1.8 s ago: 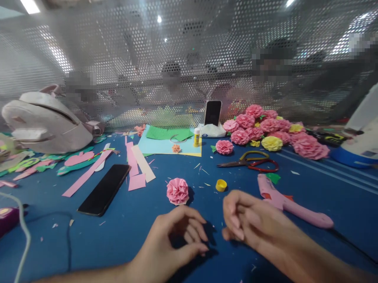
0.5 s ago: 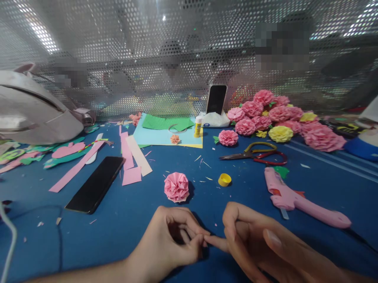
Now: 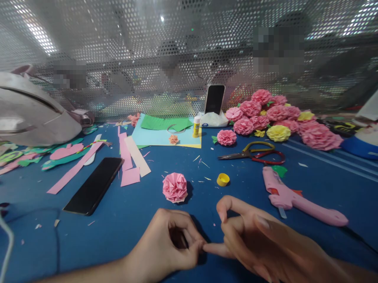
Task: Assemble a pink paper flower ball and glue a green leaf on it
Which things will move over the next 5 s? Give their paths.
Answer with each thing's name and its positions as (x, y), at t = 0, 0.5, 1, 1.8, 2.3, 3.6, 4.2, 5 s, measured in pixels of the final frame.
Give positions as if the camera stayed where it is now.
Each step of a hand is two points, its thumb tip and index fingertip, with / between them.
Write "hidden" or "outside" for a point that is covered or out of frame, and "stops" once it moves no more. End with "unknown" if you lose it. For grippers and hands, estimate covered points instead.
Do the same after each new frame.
left hand: (204, 250)/(203, 255) (206, 245)/(199, 235) (205, 226)/(205, 234) (203, 225)/(194, 235) (203, 222)/(193, 232) (206, 223)/(207, 230) stops
right hand: (247, 209)/(226, 227) (243, 207)/(223, 216) (238, 206)/(225, 213) (234, 269)/(213, 258) (235, 246)/(207, 236) (241, 242)/(212, 236) (244, 242)/(216, 238) (242, 244)/(217, 240)

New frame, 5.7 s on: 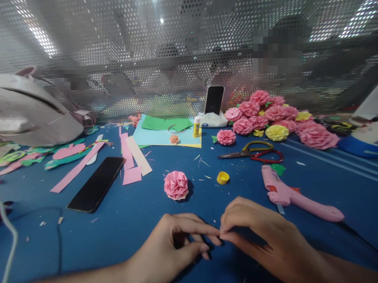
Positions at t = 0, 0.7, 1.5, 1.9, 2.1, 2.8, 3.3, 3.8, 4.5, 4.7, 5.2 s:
left hand: (216, 248)/(228, 237) (220, 253)/(207, 248) (215, 272)/(234, 225) (190, 243)/outside (183, 218)/(204, 197) outside (243, 243)/(208, 244) (180, 179)/(192, 175) (212, 223)/(213, 222) (214, 222)/(211, 223) (218, 226)/(210, 234)
right hand: (226, 230)/(227, 234) (228, 230)/(233, 234) outside/(186, 255) (222, 250)/(207, 200) (220, 255)/(204, 206) (230, 190)/(241, 218) (206, 227)/(230, 266) (229, 185)/(200, 201) (262, 281)/outside outside outside/(217, 267)

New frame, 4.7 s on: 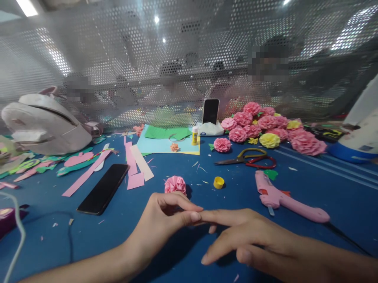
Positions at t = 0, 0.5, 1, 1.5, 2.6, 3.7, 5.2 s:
left hand: (203, 214)/(202, 215) (205, 215)/(200, 223) (176, 204)/(184, 210) (163, 189)/(202, 203) (193, 251)/(188, 260) (201, 220)/(208, 208) (209, 234)/(213, 236)
right hand: (229, 253)/(205, 264) outside/(208, 255) (222, 271)/(208, 246) (209, 221)/(191, 186) (250, 254)/(200, 198) (225, 261)/(193, 212) (197, 232)/(195, 181)

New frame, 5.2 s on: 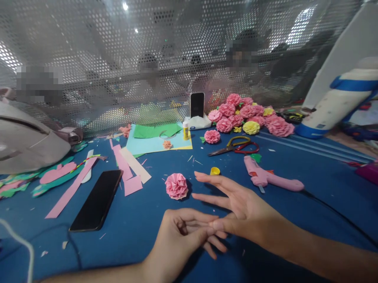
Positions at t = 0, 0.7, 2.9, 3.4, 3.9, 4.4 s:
pink paper flower ball: (177, 186) (177, 186) (177, 186) (177, 186) (177, 186) (186, 187)
small orange paper flower: (167, 145) (167, 145) (167, 145) (161, 151) (162, 164) (162, 164)
pink hot glue gun: (265, 176) (265, 176) (265, 176) (265, 176) (269, 176) (250, 164)
left hand: (224, 224)/(225, 224) (235, 202)/(234, 206) (169, 150)/(172, 131) (163, 152)/(166, 145) (168, 198)/(170, 165) (185, 198)/(182, 166)
right hand: (214, 226)/(199, 177) (239, 203)/(225, 179) unknown

